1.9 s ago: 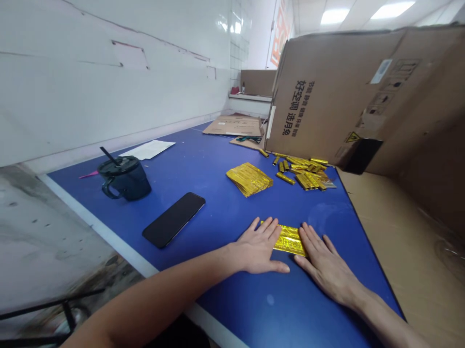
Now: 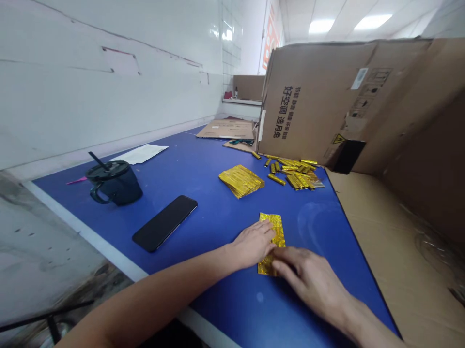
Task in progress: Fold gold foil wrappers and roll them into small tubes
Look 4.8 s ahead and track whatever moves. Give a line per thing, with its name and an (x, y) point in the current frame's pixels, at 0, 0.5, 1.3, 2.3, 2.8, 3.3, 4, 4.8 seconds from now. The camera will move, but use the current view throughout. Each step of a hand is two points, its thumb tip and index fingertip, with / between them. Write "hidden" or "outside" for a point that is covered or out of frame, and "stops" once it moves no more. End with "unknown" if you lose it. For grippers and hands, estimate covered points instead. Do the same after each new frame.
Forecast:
gold foil sheet: (272, 242) (273, 247) (274, 246) (277, 249) (273, 248) (273, 250) (271, 252) (268, 247)
left hand: (275, 246)/(276, 235) (277, 244)/(277, 230) (276, 244)/(277, 230) (286, 277)/(286, 240) (284, 306)/(289, 267) (286, 307)/(284, 266) (285, 346)/(281, 280) outside/(281, 281)
right hand: (277, 262)/(269, 255) (277, 239)/(273, 223) (276, 239)/(273, 223) (274, 221)/(263, 215) (271, 227)/(260, 216) (270, 231)/(260, 218) (269, 232)/(259, 222) (259, 250)/(263, 213)

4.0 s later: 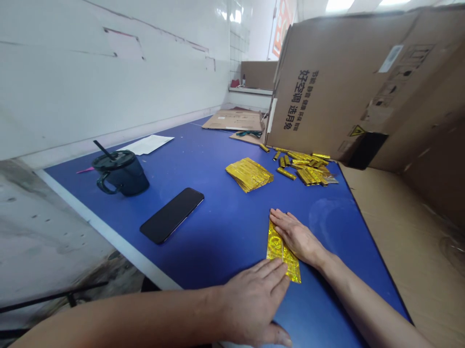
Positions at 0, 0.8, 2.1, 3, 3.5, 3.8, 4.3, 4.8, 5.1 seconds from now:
left hand: outside/(291, 278) outside/(292, 280) (284, 238)/(297, 234) (281, 279)/(286, 269) (281, 278)/(284, 270) (281, 279)/(286, 270) (282, 277)/(286, 270) (275, 254)/(295, 250) (286, 272)/(293, 255)
right hand: (278, 228)/(267, 217) (268, 246)/(273, 208) (270, 209)/(280, 191) (270, 208)/(281, 190) (268, 230)/(275, 200) (269, 218)/(278, 195) (289, 209)/(287, 205) (304, 284)/(287, 266) (300, 282)/(284, 266)

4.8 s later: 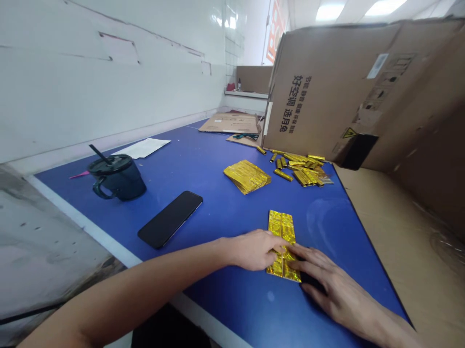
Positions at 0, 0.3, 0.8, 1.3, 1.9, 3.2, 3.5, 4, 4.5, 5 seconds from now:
left hand: (275, 255)/(294, 250) (285, 272)/(292, 255) (281, 282)/(293, 258) (282, 281)/(292, 257) (275, 254)/(288, 252) (269, 253)/(285, 239) (267, 257)/(284, 245) (276, 258)/(287, 254) (277, 261)/(285, 259) (275, 262)/(290, 258)
right hand: (303, 284)/(286, 266) (300, 281)/(284, 266) (297, 283)/(292, 274) (303, 266)/(294, 267) (297, 262)/(286, 263) (296, 251)/(294, 257) (294, 252)/(295, 258) (294, 251)/(293, 254) (295, 252)/(294, 253) (297, 255)/(296, 259)

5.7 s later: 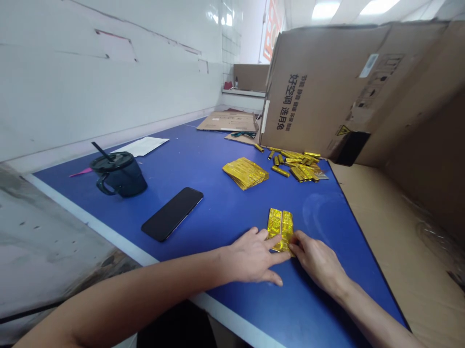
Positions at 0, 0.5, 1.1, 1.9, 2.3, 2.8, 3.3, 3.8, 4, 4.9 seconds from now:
gold foil sheet: (280, 230) (281, 230) (281, 231) (281, 231) (280, 231) (291, 241) (295, 242) (295, 244) (295, 241) (289, 245)
left hand: (284, 286)/(292, 254) (285, 284)/(294, 254) (267, 274)/(271, 250) (268, 275)/(272, 250) (268, 275)/(271, 250) (269, 252)/(271, 239) (274, 249)/(274, 242) (286, 269)/(280, 247) (289, 281)/(283, 249) (274, 254)/(284, 241)
right hand: (293, 244)/(292, 247) (296, 250)/(297, 246) (297, 250)/(296, 246) (298, 242)/(290, 243) (291, 281)/(280, 258) (280, 298)/(271, 270) (276, 314)/(267, 270) (290, 303)/(274, 267) (283, 272)/(273, 241) (284, 265)/(284, 239)

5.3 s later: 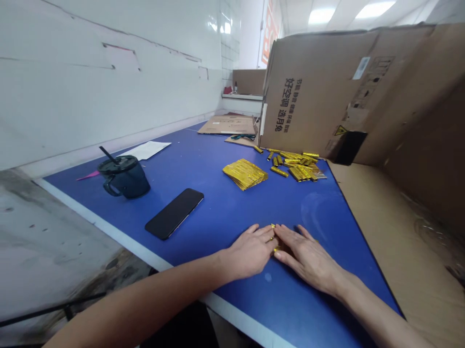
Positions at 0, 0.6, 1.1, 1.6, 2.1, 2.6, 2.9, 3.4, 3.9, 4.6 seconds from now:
gold foil sheet: (277, 242) (284, 253) (285, 253) (283, 253) (283, 259) (283, 254) stops
left hand: (274, 254)/(282, 242) (273, 248)/(272, 244) (274, 251)/(276, 238) (270, 249)/(275, 238) (272, 254)/(279, 236) (271, 248)/(274, 235) (276, 247)/(274, 232) (274, 245)/(275, 230) (274, 241)/(275, 233) (269, 240)/(273, 235)
right hand: (277, 254)/(272, 229) (282, 254)/(278, 235) (283, 255)/(280, 233) (285, 252)/(280, 228) (282, 258)/(276, 229) (285, 252)/(282, 230) (285, 251)/(281, 230) (287, 250)/(283, 229) (288, 248)/(284, 229) (288, 251)/(280, 235)

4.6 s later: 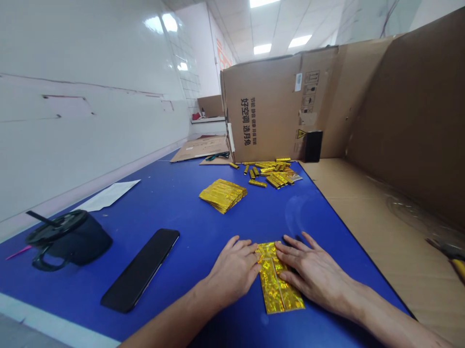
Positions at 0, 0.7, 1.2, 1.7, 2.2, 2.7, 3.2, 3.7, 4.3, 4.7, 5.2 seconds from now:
left hand: (260, 267)/(264, 259) (262, 270)/(263, 258) (258, 263)/(262, 263) (258, 274)/(264, 261) (264, 284)/(270, 267) (275, 298)/(275, 269) (278, 294)/(277, 271) (277, 288)/(275, 272) (277, 288)/(276, 272) (277, 289)/(277, 271) (277, 292)/(278, 270)
right hand: (282, 275)/(272, 257) (282, 276)/(272, 250) (287, 265)/(272, 251) (289, 269)/(273, 248) (292, 266)/(275, 247) (292, 270)/(276, 249) stops

